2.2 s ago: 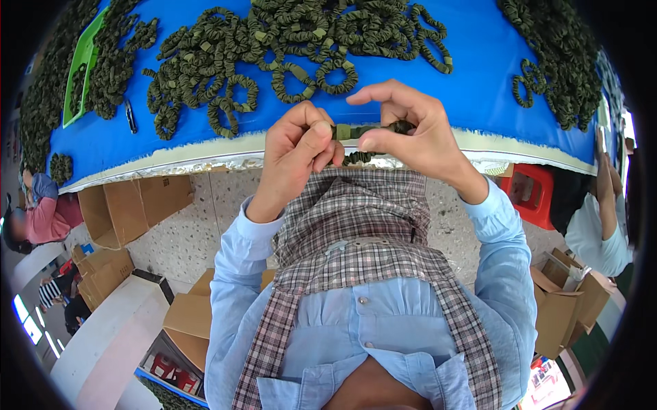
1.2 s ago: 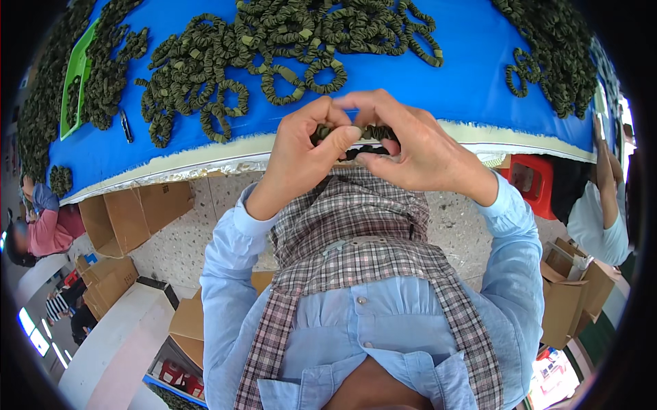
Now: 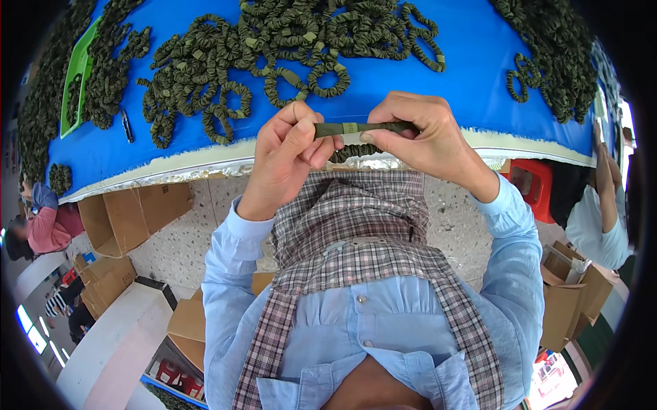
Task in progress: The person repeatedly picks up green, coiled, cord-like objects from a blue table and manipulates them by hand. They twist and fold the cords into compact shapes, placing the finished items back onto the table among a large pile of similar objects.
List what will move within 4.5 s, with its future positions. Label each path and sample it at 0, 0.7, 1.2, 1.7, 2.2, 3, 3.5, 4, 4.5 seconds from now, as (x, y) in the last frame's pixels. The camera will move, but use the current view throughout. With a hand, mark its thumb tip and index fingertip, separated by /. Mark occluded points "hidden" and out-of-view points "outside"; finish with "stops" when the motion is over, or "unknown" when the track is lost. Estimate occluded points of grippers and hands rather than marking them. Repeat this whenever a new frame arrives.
dark green fabric scrunchie: (357, 138) (348, 140) (360, 138) (370, 130) (367, 134) (372, 129) (358, 128) (360, 127) (363, 121)
left hand: (310, 116)/(316, 133) (308, 117)/(323, 128) (325, 111)/(332, 125) (333, 105)/(338, 120) (328, 109)/(340, 125) (349, 119)/(353, 124) (345, 126)/(349, 118) (345, 114)/(350, 116) (345, 111)/(345, 114)
right hand: (369, 141)/(369, 125) (357, 142)/(365, 129) (379, 119)/(368, 102) (367, 130)/(362, 108) (364, 114)/(369, 106) (371, 116)/(371, 112) (367, 107)/(368, 100) (369, 124)/(370, 114) (362, 114)/(366, 104)

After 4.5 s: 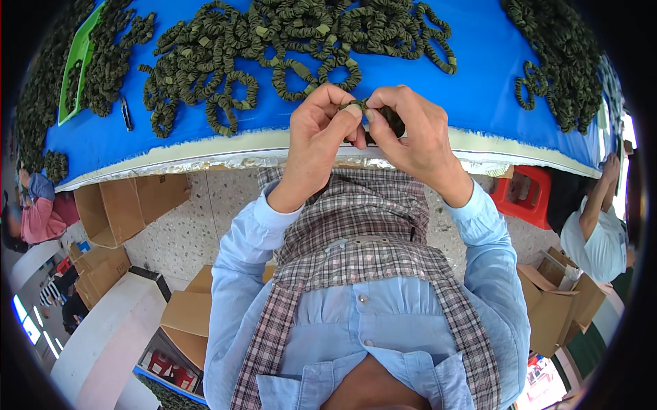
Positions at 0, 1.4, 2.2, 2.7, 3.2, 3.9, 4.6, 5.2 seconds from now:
dark green fabric scrunchie: (374, 119) (375, 100) (379, 101) (374, 108) (375, 106) (365, 109) (368, 118) (372, 118)
left hand: (356, 107)/(356, 110) (364, 112)/(362, 107) (365, 100)/(359, 102) (364, 84)/(358, 85) (358, 93)/(359, 87) (348, 90)/(353, 87) (353, 97)/(340, 73) (356, 100)/(356, 87)
right hand: (374, 112)/(379, 102) (385, 87)/(395, 82) (383, 100)/(392, 90) (378, 98)/(382, 81) (399, 78)/(396, 67) (384, 80)/(384, 71) (359, 115)/(357, 95) (393, 105)/(390, 84)

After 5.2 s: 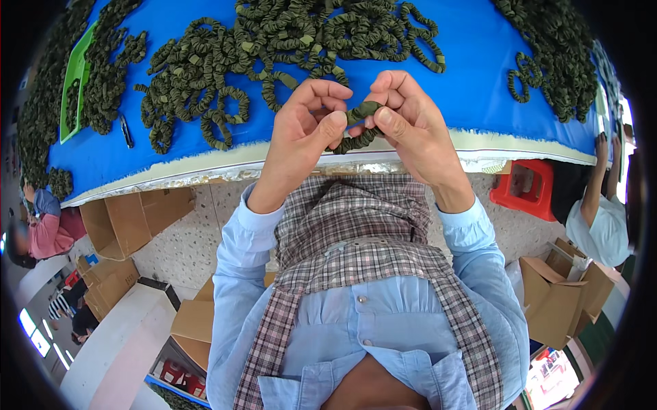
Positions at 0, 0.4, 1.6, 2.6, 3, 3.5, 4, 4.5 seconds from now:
dark green fabric scrunchie: (359, 125) (369, 127) (359, 124) (357, 133) (351, 136) stops
left hand: (342, 108)/(342, 95) (343, 111)/(332, 93) (337, 109)/(346, 112) (314, 127)/(307, 109) (325, 131)/(329, 137) (322, 132)/(323, 143) (315, 140)/(316, 146) (308, 128)/(315, 138)
right hand: (377, 112)/(375, 90) (350, 134)/(347, 104) (366, 120)/(368, 88) (351, 139)/(353, 126) (370, 129)/(365, 105) (338, 144)/(336, 128) (348, 147)/(350, 134) (357, 144)/(358, 129)

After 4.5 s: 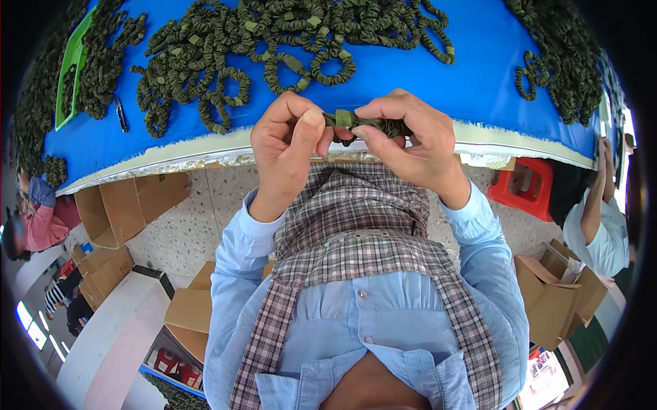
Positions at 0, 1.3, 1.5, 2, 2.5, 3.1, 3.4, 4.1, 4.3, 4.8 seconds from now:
dark green fabric scrunchie: (359, 126) (363, 129) (364, 128) (366, 125) stops
left hand: (313, 111)/(320, 122) (359, 126)/(349, 128) (356, 121)/(350, 124) (349, 115)/(340, 124) (346, 103)/(350, 107) (348, 101)/(348, 105) (354, 102)/(353, 102) (353, 107)/(350, 104) (350, 107)/(347, 106) (346, 103)/(346, 98)
right hand: (364, 130)/(366, 113) (360, 135)/(354, 104) (357, 139)/(348, 111) (362, 127)/(364, 114) (378, 119)/(374, 97) (381, 116)/(387, 97) (380, 115)/(379, 96) (380, 117)/(379, 97) (377, 123)/(373, 104) (367, 127)/(366, 99)

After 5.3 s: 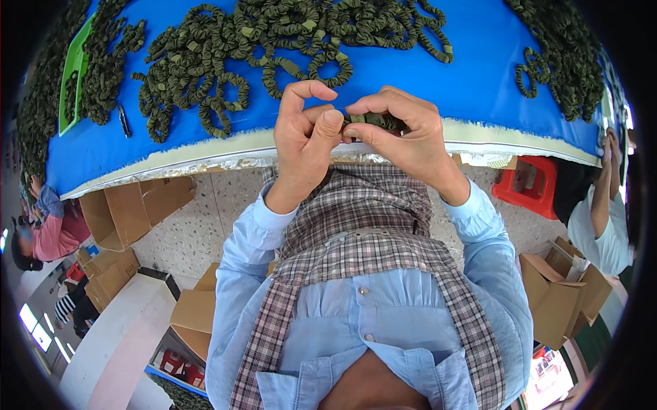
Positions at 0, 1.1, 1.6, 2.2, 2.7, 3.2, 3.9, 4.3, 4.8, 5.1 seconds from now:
dark green fabric scrunchie: (365, 123) (371, 111) (386, 89) (401, 104) (399, 113) (396, 112) (390, 114) (385, 117) stops
left hand: (337, 112)/(327, 94) (339, 92)/(343, 89) (376, 78)/(372, 74) (395, 99)/(381, 91) (386, 101)/(370, 90) (374, 102)/(363, 94) (368, 105)/(357, 100) stops
right hand: (355, 129)/(357, 112) (369, 112)/(371, 98) (393, 87)/(389, 74) (403, 99)/(404, 87) (390, 113)/(392, 95) (385, 121)/(392, 105) (380, 120)/(389, 107) (376, 123)/(378, 107) (380, 128)/(381, 112) (375, 125)/(374, 105)

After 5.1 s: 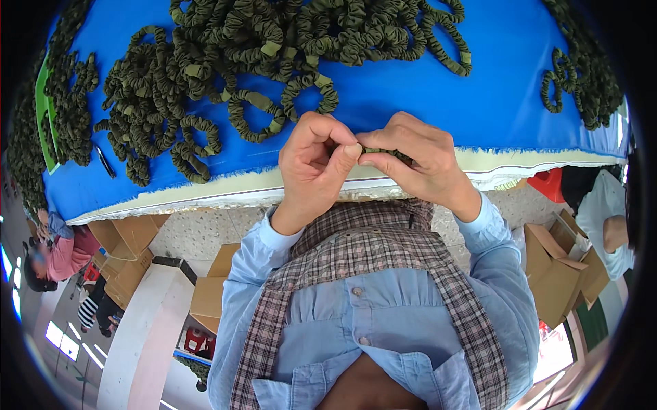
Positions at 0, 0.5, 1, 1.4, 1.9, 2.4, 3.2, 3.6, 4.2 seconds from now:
dark green fabric scrunchie: (374, 154) (372, 153) (367, 121) (369, 139) (399, 121) (370, 142) (568, 38) stops
dark green fabric scrunchie: (446, 44) (446, 44) (446, 44) (446, 44) (446, 44) (446, 44) (446, 44) (445, 48) (391, 122)
left hand: (358, 146)/(346, 137) (353, 145)/(341, 137) (346, 139)/(342, 114) (362, 144)/(357, 132) (374, 134)/(377, 124) (326, 100)/(331, 103) (349, 128)/(363, 104) (350, 130)/(364, 106) (394, 130)/(385, 108)
right hand: (367, 163)/(365, 140) (368, 161)/(378, 150) (383, 131)/(387, 110) (378, 158)/(392, 117) (404, 146)/(398, 131) (405, 195)/(413, 196) (552, 86)/(539, 67) (454, 58)/(467, 56) (427, 112)/(411, 110)

